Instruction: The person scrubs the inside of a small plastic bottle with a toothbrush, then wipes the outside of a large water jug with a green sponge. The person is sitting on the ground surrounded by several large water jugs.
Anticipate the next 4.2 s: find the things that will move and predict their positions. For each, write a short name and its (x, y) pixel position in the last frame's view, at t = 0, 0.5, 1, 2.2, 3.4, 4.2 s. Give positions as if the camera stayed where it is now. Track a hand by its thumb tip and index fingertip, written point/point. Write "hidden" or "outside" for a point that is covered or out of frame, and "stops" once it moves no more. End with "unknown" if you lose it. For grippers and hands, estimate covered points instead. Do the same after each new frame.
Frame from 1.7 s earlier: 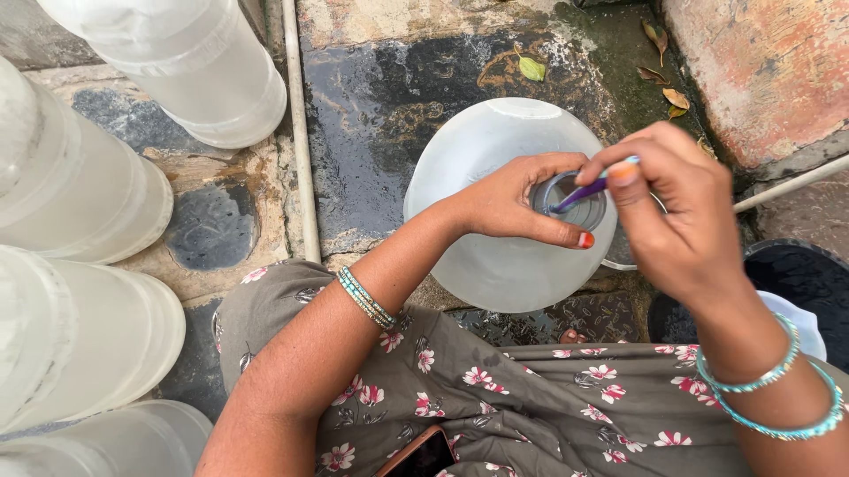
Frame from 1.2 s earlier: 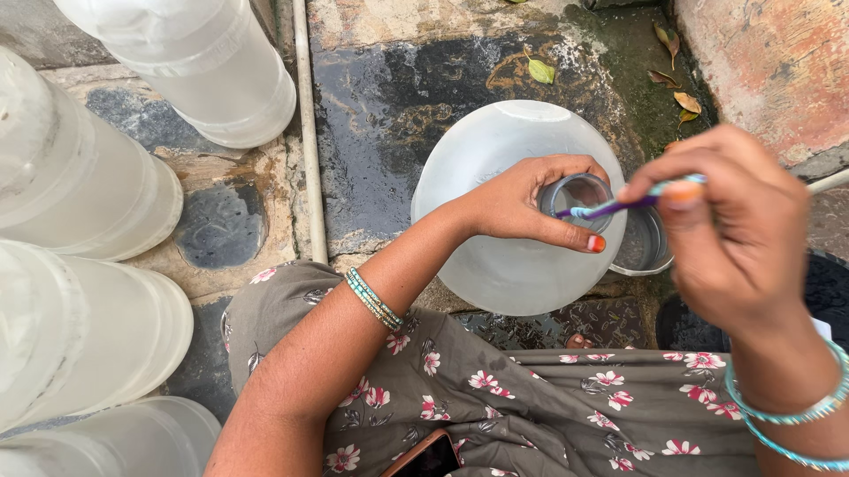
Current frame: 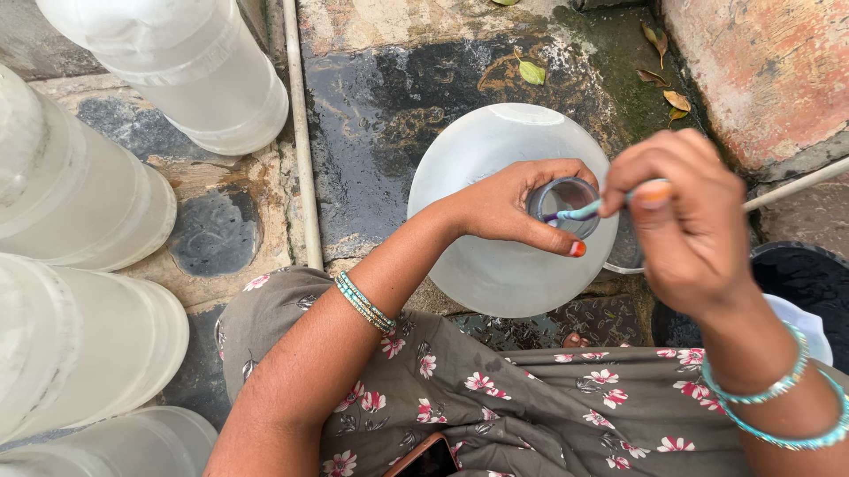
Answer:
purple and teal toothbrush: (590, 209) (644, 238) (574, 213) (592, 207) (618, 227) (577, 181)
left hand: (572, 252)/(591, 207) (574, 269)/(598, 224) (570, 253)/(565, 217) (578, 247)/(597, 201) (571, 259)/(599, 213) (577, 251)/(602, 185)
right hand: (631, 179)/(612, 207) (729, 232)/(687, 246) (583, 199)/(585, 212) (613, 178)/(599, 198) (666, 207)/(645, 225) (597, 159)/(590, 159)

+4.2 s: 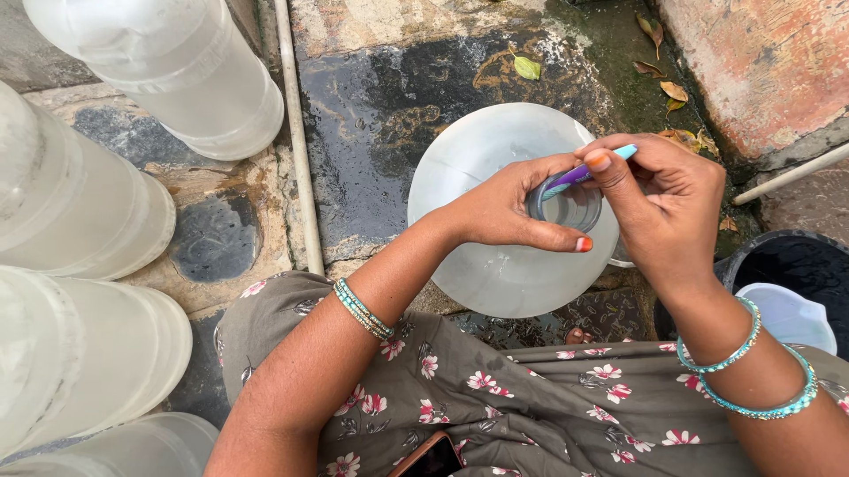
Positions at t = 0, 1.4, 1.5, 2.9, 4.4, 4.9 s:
purple and teal toothbrush: (573, 176) (584, 227) (587, 210) (580, 170) (653, 209) (584, 179)
large translucent water jug: (513, 209) (525, 222) (528, 218) (508, 205) (518, 221) (520, 210)
left hand: (576, 246)/(600, 179) (596, 279)/(607, 237) (595, 270)/(601, 223) (557, 230)/(565, 146) (577, 244)/(592, 193) (560, 259)/(566, 127)
right hand: (593, 154)/(586, 154) (577, 198)/(589, 202) (589, 170)/(588, 191) (643, 116)/(602, 146) (783, 143)/(710, 190) (592, 142)/(589, 161)

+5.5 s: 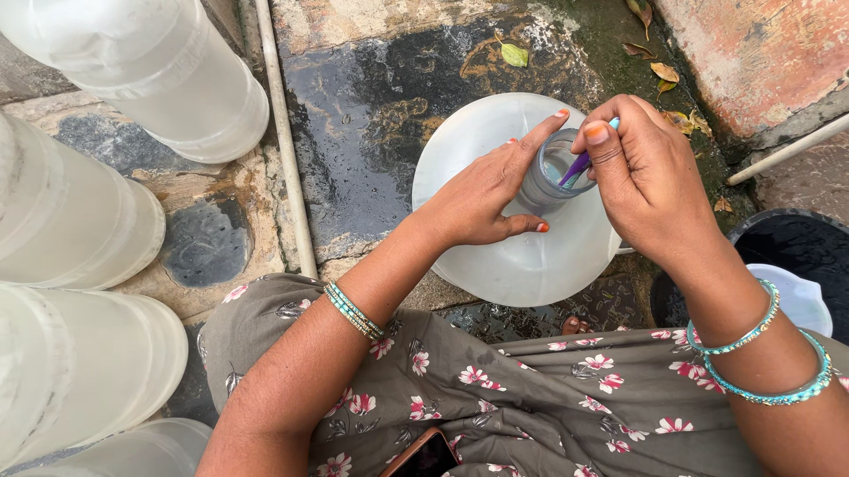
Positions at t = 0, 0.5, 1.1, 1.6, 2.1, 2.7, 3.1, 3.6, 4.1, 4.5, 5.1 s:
purple and teal toothbrush: (580, 164) (572, 169) (577, 165) (635, 157) (665, 163) (655, 171) (604, 168) (590, 172) (600, 167) (597, 158) (600, 165)
left hand: (545, 235)/(555, 115) (559, 249)/(548, 118) (542, 244)/(556, 113) (563, 225)/(562, 118) (567, 219)/(560, 136) (579, 213)/(565, 138) (584, 211)/(573, 145) (577, 209)/(570, 142) (577, 217)/(570, 147) (572, 182)/(564, 146) (573, 206)/(563, 151)
right hand: (589, 124)/(587, 145) (575, 133)/(579, 147) (583, 137)/(584, 152) (717, 111)/(686, 146) (782, 105)/(731, 137) (772, 115)/(725, 151) (631, 121)/(617, 151) (607, 127)/(582, 152) (634, 123)/(610, 146) (615, 131)/(597, 145) (636, 127)/(617, 148)

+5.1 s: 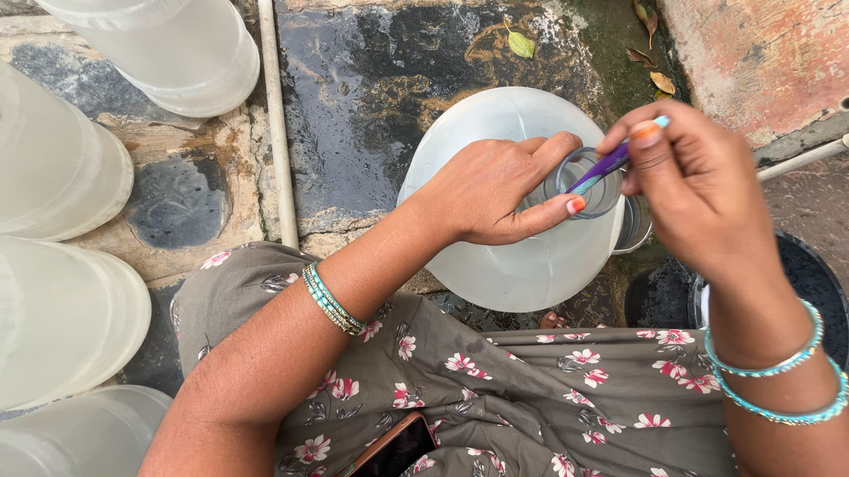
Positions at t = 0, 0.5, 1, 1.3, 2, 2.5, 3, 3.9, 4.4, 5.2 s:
purple and teal toothbrush: (606, 164) (590, 174) (634, 155) (680, 150) (592, 144) (572, 190) (676, 227) (572, 193) (593, 196) (543, 197)
large translucent water jug: (512, 199) (514, 201) (517, 198) (515, 198) (506, 193) (516, 213) (520, 212) (517, 212) (522, 211) (496, 219)
left hand: (574, 203)/(569, 147) (577, 206)/(569, 159) (579, 201)/(575, 148) (579, 201)/(572, 148) (550, 178)/(548, 134) (544, 203)/(545, 174) (568, 228)/(562, 166) (564, 231)/(550, 175) (571, 237)/(561, 157) (525, 253)/(556, 171)
right hand: (648, 130)/(624, 149) (613, 134)/(600, 161) (683, 100)/(647, 129) (756, 88)/(702, 110) (646, 108)/(608, 123) (587, 155)/(580, 172) (815, 219)/(733, 226) (586, 147)/(576, 171) (626, 165)/(604, 181) (554, 170)/(544, 183)

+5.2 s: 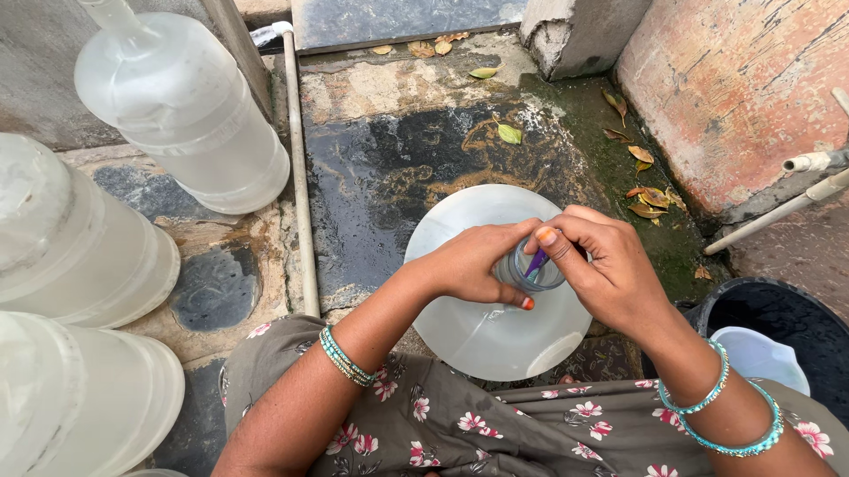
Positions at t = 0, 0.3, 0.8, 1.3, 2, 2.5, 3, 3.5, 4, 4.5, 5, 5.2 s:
purple and teal toothbrush: (539, 260) (602, 260) (581, 245) (561, 249) (581, 242) (559, 246) (570, 246) (626, 245) (630, 254) (590, 245) (559, 257) (638, 253)
left hand: (531, 313)/(549, 236) (550, 298)/(551, 234) (562, 293)/(556, 237) (566, 292)/(557, 242) (567, 292)/(561, 237) (563, 288)/(555, 233) (577, 300)/(567, 208) (539, 296)/(560, 231) (560, 299)/(569, 239) (564, 294)/(570, 240) (563, 302)/(576, 241) (566, 298)/(577, 248)
right hand: (544, 236)/(539, 247) (673, 215)/(634, 227) (614, 209)/(594, 229) (571, 214)/(561, 233) (606, 202)/(591, 223) (568, 206)/(557, 226) (585, 220)/(573, 233) (715, 202)/(672, 226) (733, 219)/(686, 244) (644, 198)/(619, 223) (560, 209)/(554, 235) (735, 201)/(686, 228)

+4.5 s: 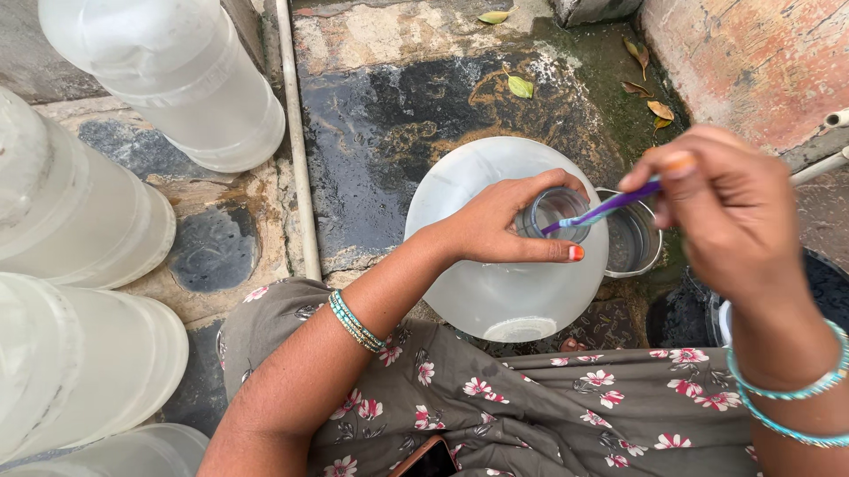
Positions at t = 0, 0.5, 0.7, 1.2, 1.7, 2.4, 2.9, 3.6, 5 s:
purple and teal toothbrush: (606, 207) (572, 219) (660, 216) (598, 218) (579, 228) (587, 231) (557, 243) (570, 249) (676, 266)
left hand: (574, 258)/(582, 202) (573, 267)/(589, 203) (576, 263)/(590, 211) (579, 266)/(596, 213) (583, 271)/(601, 207) (573, 278)/(590, 224) (562, 287)/(560, 240) (563, 293)/(588, 237) (564, 283)/(577, 220)
right hand: (672, 154)/(639, 183) (576, 167)/(567, 196) (779, 157)/(715, 189) (663, 171)/(639, 202) (586, 182)/(580, 208) (634, 189)/(613, 215) (550, 202)/(550, 223) (588, 216)/(584, 234) (760, 270)/(699, 277)

